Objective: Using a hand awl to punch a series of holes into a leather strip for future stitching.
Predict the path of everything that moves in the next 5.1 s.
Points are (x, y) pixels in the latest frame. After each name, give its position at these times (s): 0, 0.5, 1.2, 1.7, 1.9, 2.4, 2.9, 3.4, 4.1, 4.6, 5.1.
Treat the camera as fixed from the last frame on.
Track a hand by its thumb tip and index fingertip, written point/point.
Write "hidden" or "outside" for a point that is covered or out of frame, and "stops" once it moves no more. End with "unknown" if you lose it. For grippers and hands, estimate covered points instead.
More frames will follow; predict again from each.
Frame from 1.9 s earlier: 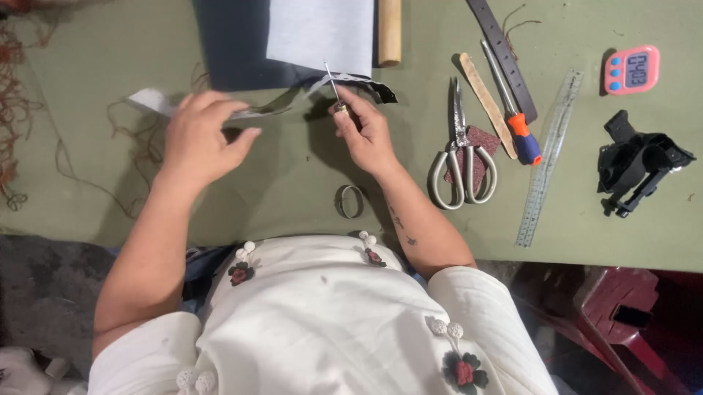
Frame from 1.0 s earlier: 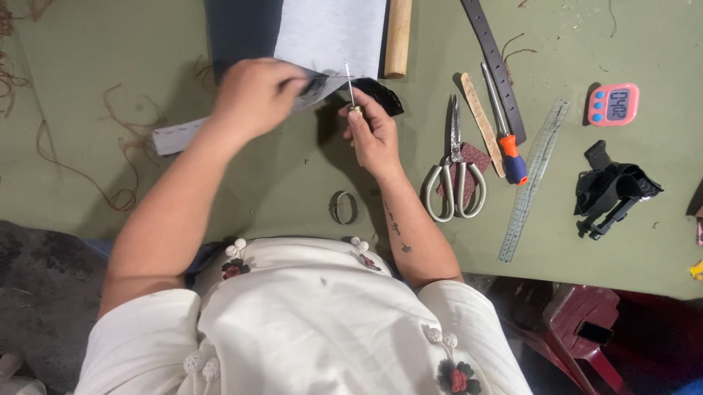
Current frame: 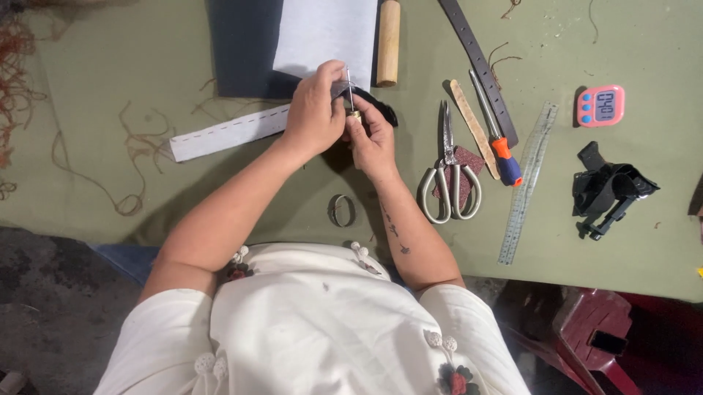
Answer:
wooden-handled awl: (354, 113) (347, 119) (343, 123) (341, 129) (342, 130) (339, 129) (343, 123) (342, 127) (374, 125) (383, 129) (359, 140)
black and white leather strip: (277, 120) (271, 120) (251, 114) (294, 109) (293, 109) (292, 116) (298, 127) (306, 110) (284, 131) (309, 110) (351, 113)
left hand: (333, 99)/(342, 68) (331, 91)/(330, 91) (321, 84)/(317, 93) (314, 86)/(312, 89) (313, 87)/(310, 90) (313, 86)/(308, 93) (321, 87)/(319, 94) (315, 94)/(316, 89) (316, 97)/(318, 95) (308, 86)/(297, 66) (335, 110)/(349, 87)
right hand: (350, 117)/(350, 95) (340, 121)/(342, 98) (337, 131)/(338, 105) (341, 134)/(335, 116) (341, 136)/(334, 116) (337, 136)/(332, 114) (340, 130)/(337, 106) (342, 132)/(335, 112) (375, 115)/(372, 97) (378, 109)/(383, 88) (341, 141)/(356, 97)

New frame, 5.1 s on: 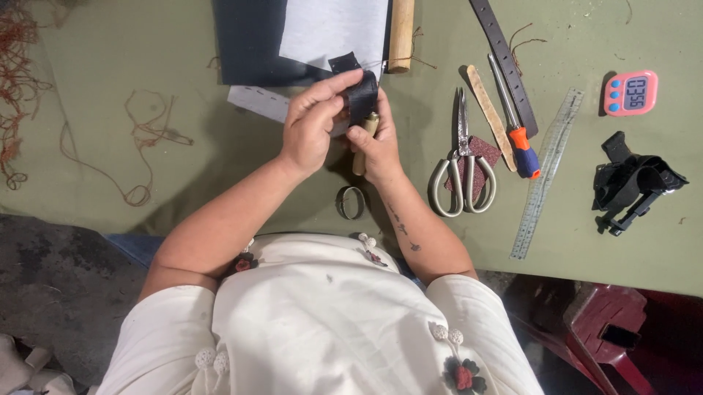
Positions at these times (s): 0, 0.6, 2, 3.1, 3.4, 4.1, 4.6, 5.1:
wooden-handled awl: (368, 129) (442, 116) (333, 121) (338, 117) (343, 108) (338, 124) (337, 125) (345, 120)
black and white leather strip: (360, 101) (368, 70) (350, 62) (365, 59) (361, 61) (360, 61) (358, 61) (364, 60)
left hand: (343, 98)/(358, 74) (316, 91)/(316, 93) (307, 87)/(317, 77) (323, 91)/(324, 95) (313, 95)/(309, 90) (331, 97)/(323, 113) (329, 67)/(331, 69) (313, 77)/(313, 67)
right hand: (349, 131)/(366, 84) (465, 85)/(463, 58) (332, 129)/(327, 101) (336, 127)/(332, 100) (343, 121)/(342, 92) (336, 128)/(334, 100) (332, 126)/(331, 99) (340, 125)/(340, 97)

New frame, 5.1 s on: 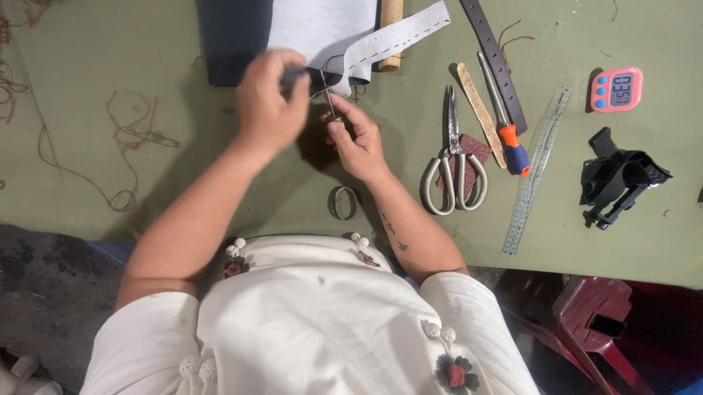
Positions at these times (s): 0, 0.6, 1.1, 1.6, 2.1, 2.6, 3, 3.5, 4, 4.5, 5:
black and white leather strip: (354, 57) (354, 61) (352, 62) (351, 69) (351, 72) (348, 73) (342, 65) (337, 60) stops
left hand: (302, 75)/(301, 65) (304, 103)/(307, 92) (311, 88)/(309, 95) (312, 96)/(312, 79) (312, 100)/(319, 88) (306, 86)/(308, 95) (300, 77)/(302, 87) (284, 68)/(287, 78) (292, 76)/(295, 83) stops

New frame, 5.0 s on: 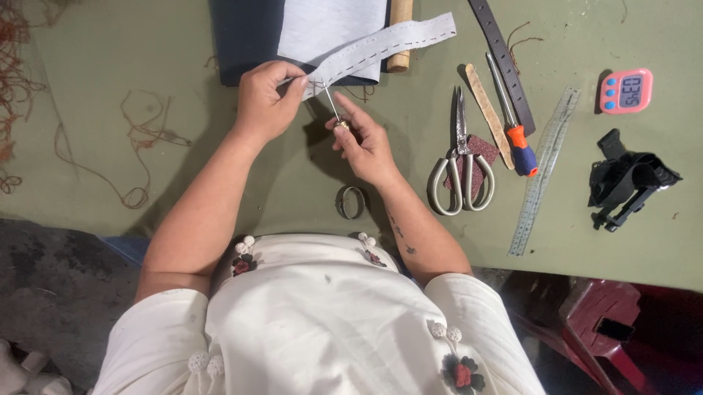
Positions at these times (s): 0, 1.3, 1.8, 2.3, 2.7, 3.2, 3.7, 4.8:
wooden-handled awl: (341, 125) (440, 109) (401, 114) (369, 132) (366, 119) (373, 114) (328, 125) (327, 124)
black and white leather strip: (349, 58) (264, 82) (98, 73) (295, 134) (271, 123) (269, 116) (274, 121) (281, 125)
left hand: (303, 77)/(305, 83) (142, 77)/(156, 64) (181, 53)/(205, 42) (326, 109)/(342, 113) (342, 121)/(352, 70) (331, 110)/(331, 97) (303, 87)/(304, 96) (305, 93)/(303, 87)
right hand: (337, 128)/(337, 96) (458, 86)/(477, 61) (403, 95)/(418, 65) (367, 115)/(362, 85) (345, 115)/(352, 94) (352, 110)/(370, 81) (329, 137)/(328, 108) (325, 134)/(324, 107)

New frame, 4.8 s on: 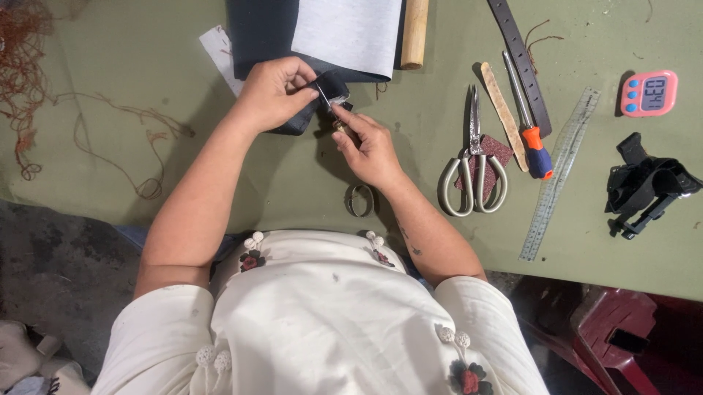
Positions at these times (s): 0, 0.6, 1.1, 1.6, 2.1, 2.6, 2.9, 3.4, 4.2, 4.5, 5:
wooden-handled awl: (337, 123) (340, 121) (373, 109) (351, 121) (355, 116) (356, 113) (354, 114) (353, 114) (363, 117) (368, 109) (358, 112)
black and white leather strip: (291, 123) (257, 108) (311, 106) (292, 119) (291, 117) (285, 120) (281, 120) (281, 121) (306, 112) (324, 103) (291, 104)
left hand: (316, 92)/(315, 85) (317, 87)/(321, 92) (300, 120)/(304, 100) (245, 9)/(250, 17) (279, 99)/(271, 95) (245, 119)/(244, 112) (193, 141)/(193, 140) (145, 181)/(143, 184) (329, 119)/(319, 88) (329, 116)/(335, 92) (278, 107)/(277, 64)
right hand: (335, 133)/(335, 106) (339, 132)/(339, 106) (367, 114)/(372, 87) (346, 128)/(347, 103) (351, 121)/(351, 95) (354, 120)/(354, 95) (354, 121)/(353, 96) (352, 122)/(351, 98) (358, 121)/(361, 95) (366, 118)/(369, 92) (351, 117)/(357, 91)

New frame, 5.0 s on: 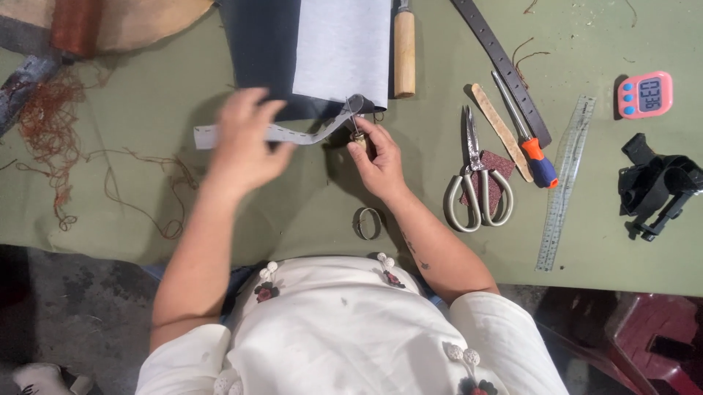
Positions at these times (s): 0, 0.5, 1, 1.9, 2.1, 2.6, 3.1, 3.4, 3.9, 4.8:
wooden-handled awl: (358, 138) (351, 136) (349, 140) (374, 138) (371, 136) (367, 140) (356, 141) (355, 140) (347, 143) (346, 141)
black and white leather strip: (294, 137) (264, 141) (289, 146) (310, 131) (308, 128) (297, 137) (271, 168) (278, 162) (268, 170) (260, 169)
left hand: (283, 141)/(279, 103) (333, 112)/(337, 110) (316, 87)/(321, 90) (95, 120)/(91, 114) (163, 121)/(161, 113) (351, 122)/(360, 103) (340, 116)/(333, 96) (342, 119)/(340, 112) (326, 107)/(327, 111) (331, 121)/(334, 125)
right hand: (351, 144)/(355, 120) (350, 137)/(345, 116) (349, 144)/(344, 124) (375, 125)/(374, 107) (371, 127)/(370, 110) (365, 133)/(363, 115) (352, 140)/(350, 122) (350, 142)/(350, 124) (342, 148)/(343, 125) (352, 147)/(342, 130)

